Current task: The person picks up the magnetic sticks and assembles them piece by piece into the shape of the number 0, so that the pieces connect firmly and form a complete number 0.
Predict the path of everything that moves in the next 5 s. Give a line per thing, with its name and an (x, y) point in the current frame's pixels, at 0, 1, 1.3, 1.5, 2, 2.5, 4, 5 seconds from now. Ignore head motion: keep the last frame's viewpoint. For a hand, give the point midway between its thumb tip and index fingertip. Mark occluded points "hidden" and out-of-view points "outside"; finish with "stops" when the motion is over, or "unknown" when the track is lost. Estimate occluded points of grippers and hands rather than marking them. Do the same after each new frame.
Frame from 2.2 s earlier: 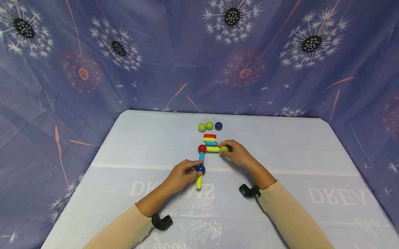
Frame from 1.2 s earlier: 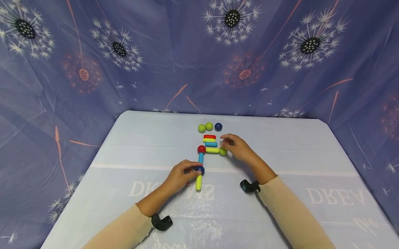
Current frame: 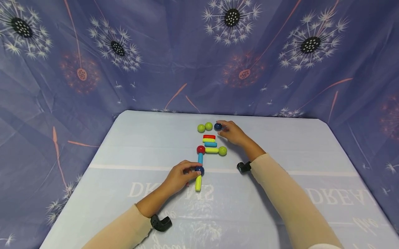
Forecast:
dark blue magnetic ball: (218, 127) (220, 131) (221, 131) (221, 131) (218, 134) (215, 142) (197, 188) (197, 196)
right hand: (218, 127) (219, 131) (220, 130) (220, 130) (217, 134) (212, 142) (196, 192) (195, 200)

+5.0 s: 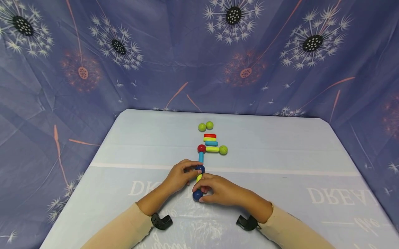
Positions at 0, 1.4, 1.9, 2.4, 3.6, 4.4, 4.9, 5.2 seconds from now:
light blue magnetic stick: (212, 144) (212, 144) (212, 144) (212, 144) (211, 144) (216, 141) (218, 155) (217, 165)
right hand: (196, 199) (204, 174) (211, 154) (216, 144) (213, 144) (220, 143) (222, 158) (221, 167)

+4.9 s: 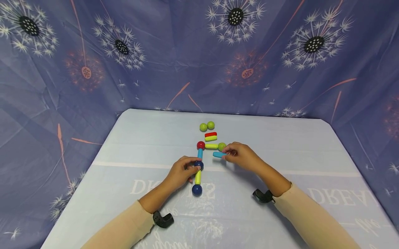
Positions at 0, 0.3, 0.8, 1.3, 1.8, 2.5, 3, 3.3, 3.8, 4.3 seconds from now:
light blue magnetic stick: (219, 155) (218, 164) (216, 179) (211, 187) stops
left hand: (201, 165) (201, 164) (201, 163) (201, 163) (201, 163) (201, 180) (202, 188) stops
right hand: (223, 157) (222, 167) (220, 182) (215, 190) (214, 191) (215, 191) (215, 188) (218, 169) (223, 141) (218, 131)

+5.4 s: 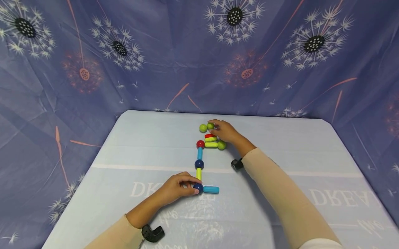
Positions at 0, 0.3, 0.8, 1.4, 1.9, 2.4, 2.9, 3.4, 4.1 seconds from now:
green magnetic ball: (211, 126) (212, 127) (214, 125) (217, 122) (220, 130) (222, 148) (224, 169) (225, 184) (225, 189)
right hand: (209, 126) (210, 127) (212, 125) (215, 121) (218, 130) (221, 149) (224, 170) (226, 186) (224, 192)

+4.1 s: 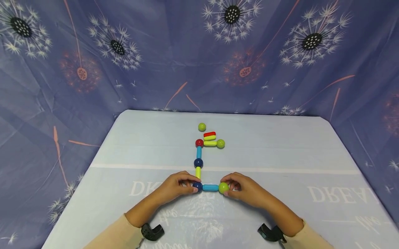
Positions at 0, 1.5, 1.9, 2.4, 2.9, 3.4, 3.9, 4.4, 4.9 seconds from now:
yellow magnetic stick: (209, 138) (209, 138) (209, 138) (209, 138) (209, 138) (211, 138) (211, 138) (211, 136) (210, 129)
left hand: (198, 188) (195, 155) (196, 140) (201, 130) (206, 133) (210, 137) (210, 137) (211, 136) (210, 129)

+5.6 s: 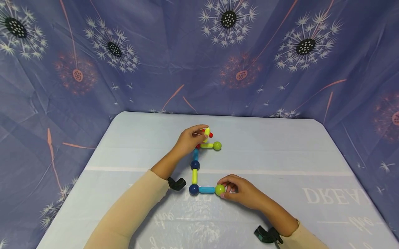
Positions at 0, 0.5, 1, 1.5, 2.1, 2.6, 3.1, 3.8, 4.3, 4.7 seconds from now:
yellow magnetic stick: (206, 135) (210, 144) (213, 156) (218, 168) (220, 176) stops
left hand: (208, 132) (211, 142) (216, 153) (220, 165) (222, 175) (223, 176) (221, 165) (214, 143) (205, 133) (200, 129)

